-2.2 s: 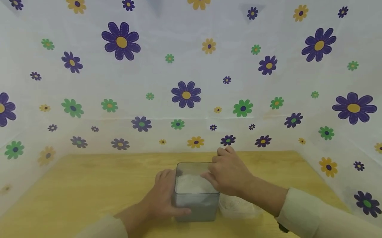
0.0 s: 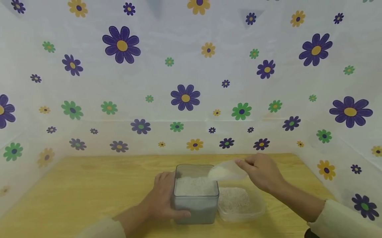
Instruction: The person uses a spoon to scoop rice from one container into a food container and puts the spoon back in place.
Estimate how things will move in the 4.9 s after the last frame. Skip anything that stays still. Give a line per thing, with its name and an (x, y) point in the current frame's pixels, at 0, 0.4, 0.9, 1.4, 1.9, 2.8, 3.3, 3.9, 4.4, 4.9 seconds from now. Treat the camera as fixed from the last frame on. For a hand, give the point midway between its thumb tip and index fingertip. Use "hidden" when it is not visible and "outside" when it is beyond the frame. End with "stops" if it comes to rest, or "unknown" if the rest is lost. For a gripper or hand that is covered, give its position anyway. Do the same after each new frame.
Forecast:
translucent plastic scoop: (228, 171) (246, 173) (265, 187) (266, 193) (266, 192) (246, 167) (210, 172) (188, 181) stops
right hand: (235, 164) (254, 166) (269, 178) (271, 182) (270, 181) (251, 157) (217, 159) (191, 169) stops

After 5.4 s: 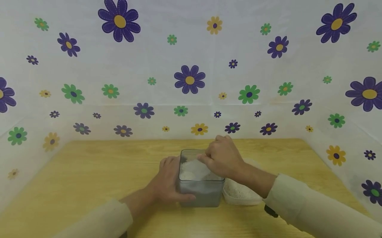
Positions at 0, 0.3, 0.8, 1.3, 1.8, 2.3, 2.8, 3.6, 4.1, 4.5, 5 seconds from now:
translucent plastic scoop: (195, 167) (196, 168) (199, 165) (215, 153) (238, 152) (248, 165) (247, 162) (219, 147) (196, 164) (193, 170) (197, 169)
right hand: (199, 159) (201, 160) (208, 155) (225, 146) (245, 146) (252, 156) (250, 150) (229, 140) (200, 152) (196, 159) (199, 160)

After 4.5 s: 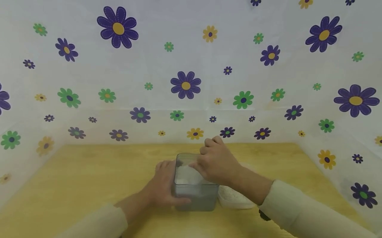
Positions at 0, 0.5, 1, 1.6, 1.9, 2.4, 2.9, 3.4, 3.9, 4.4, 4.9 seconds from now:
translucent plastic scoop: (189, 173) (193, 172) (195, 169) (207, 160) (218, 158) (243, 161) (257, 172) (260, 168) (262, 169) (258, 179) (245, 177)
right hand: (192, 162) (194, 163) (204, 158) (218, 151) (227, 151) (249, 154) (254, 162) (258, 157) (263, 162) (256, 163) (248, 163)

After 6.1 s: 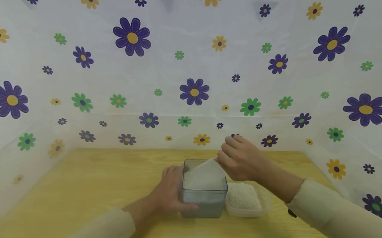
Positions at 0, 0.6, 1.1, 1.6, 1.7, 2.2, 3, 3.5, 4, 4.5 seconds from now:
translucent plastic scoop: (205, 173) (203, 179) (201, 180) (201, 179) (200, 180) (200, 180) (203, 181) (205, 179) (208, 172) (229, 160)
right hand: (214, 158) (208, 168) (203, 172) (203, 171) (203, 171) (203, 172) (208, 169) (213, 168) (218, 163) (238, 156)

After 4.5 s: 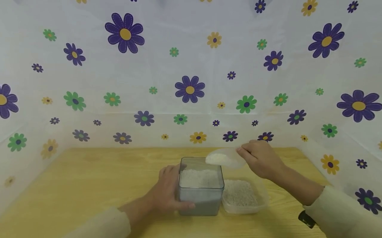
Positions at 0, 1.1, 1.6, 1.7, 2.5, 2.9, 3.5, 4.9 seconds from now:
translucent plastic scoop: (225, 158) (252, 189) (253, 192) (255, 189) (224, 153) (204, 172) (198, 178) (211, 163)
right hand: (234, 154) (254, 178) (251, 174) (251, 171) (231, 144) (210, 159) (201, 165) (222, 155)

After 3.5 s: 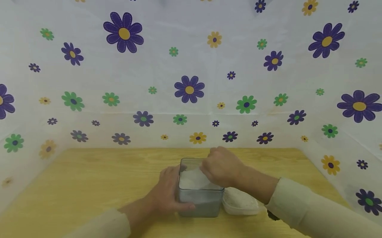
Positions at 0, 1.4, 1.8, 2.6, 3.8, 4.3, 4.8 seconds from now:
translucent plastic scoop: (198, 178) (211, 164) (226, 158) (270, 169) (276, 176) (279, 181) (280, 187)
right hand: (201, 166) (222, 155) (235, 155) (276, 164) (279, 169) (280, 173) (282, 176)

